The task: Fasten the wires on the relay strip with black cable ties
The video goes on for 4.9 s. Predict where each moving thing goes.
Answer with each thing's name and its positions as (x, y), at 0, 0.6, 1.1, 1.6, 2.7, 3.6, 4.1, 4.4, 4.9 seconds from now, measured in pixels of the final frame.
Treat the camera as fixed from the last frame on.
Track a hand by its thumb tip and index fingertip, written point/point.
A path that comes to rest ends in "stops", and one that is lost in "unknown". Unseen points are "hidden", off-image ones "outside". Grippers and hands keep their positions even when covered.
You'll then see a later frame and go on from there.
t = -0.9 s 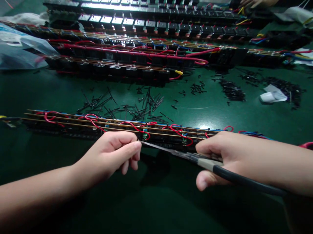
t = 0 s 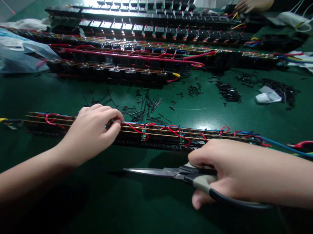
scissors with black and grey handles: (185, 174) (176, 139) (177, 140) (176, 135) (155, 134) (153, 132) stops
black relay strip with wires: (144, 135) (150, 142) stops
black cable tie tail: hidden (130, 143) (135, 143) (130, 130) (131, 131) (130, 129) (126, 118) hidden hidden
left hand: (119, 121)/(120, 126) (124, 130)/(128, 130) (132, 137)/(131, 132) (127, 125)/(125, 128) (126, 122)/(128, 129) (126, 121)/(127, 127) (122, 116)/(123, 117) (113, 118)/(125, 104) (86, 138)/(90, 130)
right hand: (187, 200)/(203, 187) (180, 154)/(195, 145) (184, 153)/(194, 145) (179, 149)/(195, 139) (155, 149)/(167, 132) (163, 140)/(165, 131) (157, 145)/(165, 133) (158, 144)/(165, 133) (154, 149)/(166, 132)

